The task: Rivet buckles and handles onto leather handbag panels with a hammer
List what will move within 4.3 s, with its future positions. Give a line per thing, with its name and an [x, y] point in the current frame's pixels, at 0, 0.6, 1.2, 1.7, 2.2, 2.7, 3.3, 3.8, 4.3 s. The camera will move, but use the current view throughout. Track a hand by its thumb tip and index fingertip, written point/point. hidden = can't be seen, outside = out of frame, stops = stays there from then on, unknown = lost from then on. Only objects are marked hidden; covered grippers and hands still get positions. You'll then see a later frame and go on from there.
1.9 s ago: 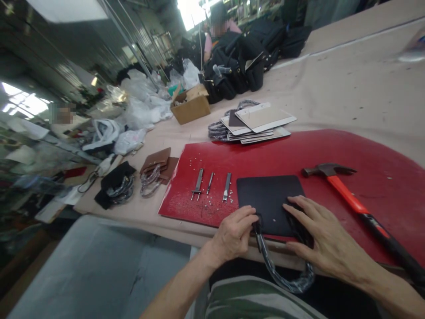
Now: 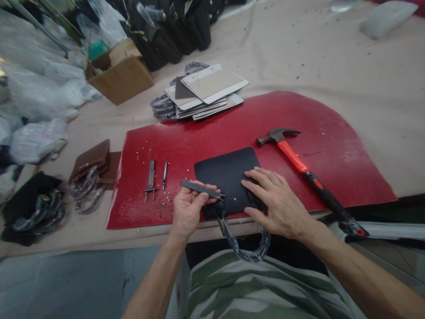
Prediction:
flat steel pronged punch: [203, 190] [203, 189] [203, 190] [203, 188] [201, 193] [205, 192] [201, 192] [212, 194] [216, 198]
left hand: [209, 191]/[202, 186] [209, 190]/[205, 183] [208, 192]/[208, 184] [209, 190]/[204, 184] [204, 196]/[209, 187] [209, 196]/[209, 187] [211, 194]/[205, 185] [221, 197]/[220, 192] [223, 200]/[228, 196]

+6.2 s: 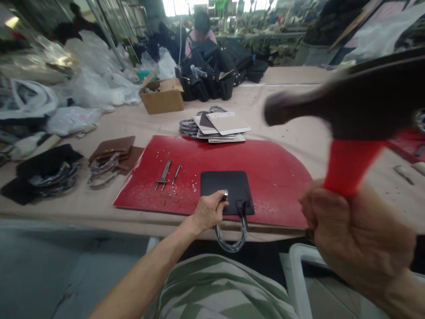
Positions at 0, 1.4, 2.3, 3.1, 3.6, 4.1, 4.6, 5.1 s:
flat steel pronged punch: [224, 197] [220, 196] [227, 199] [230, 199] [231, 199] [226, 192] [187, 176] [185, 181]
claw hammer with red and black handle: [345, 182] [256, 200] [264, 197] [302, 206] [289, 214] [253, 201] stops
left hand: [224, 203]/[228, 201] [225, 201]/[227, 199] [229, 202]/[232, 200] [230, 203]/[233, 202] [230, 203]/[233, 203] [229, 197]/[229, 196] [188, 180]/[185, 182] [179, 172]/[175, 175]
right hand: [289, 200]/[294, 213] [247, 200]/[253, 202] [257, 193]/[263, 204] [287, 206]/[295, 220] [288, 215]/[295, 227] [244, 200]/[250, 202] stops

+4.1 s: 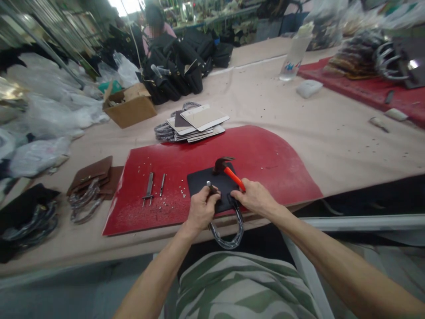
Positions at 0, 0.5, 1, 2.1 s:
flat steel pronged punch: [213, 188] [173, 182] [172, 187] [172, 187]
thin round steel hole punch: [162, 184] [162, 184] [163, 181] [207, 192]
left hand: [218, 192]/[217, 191] [175, 185]/[173, 188] [164, 179]/[161, 183] [209, 194]/[213, 195]

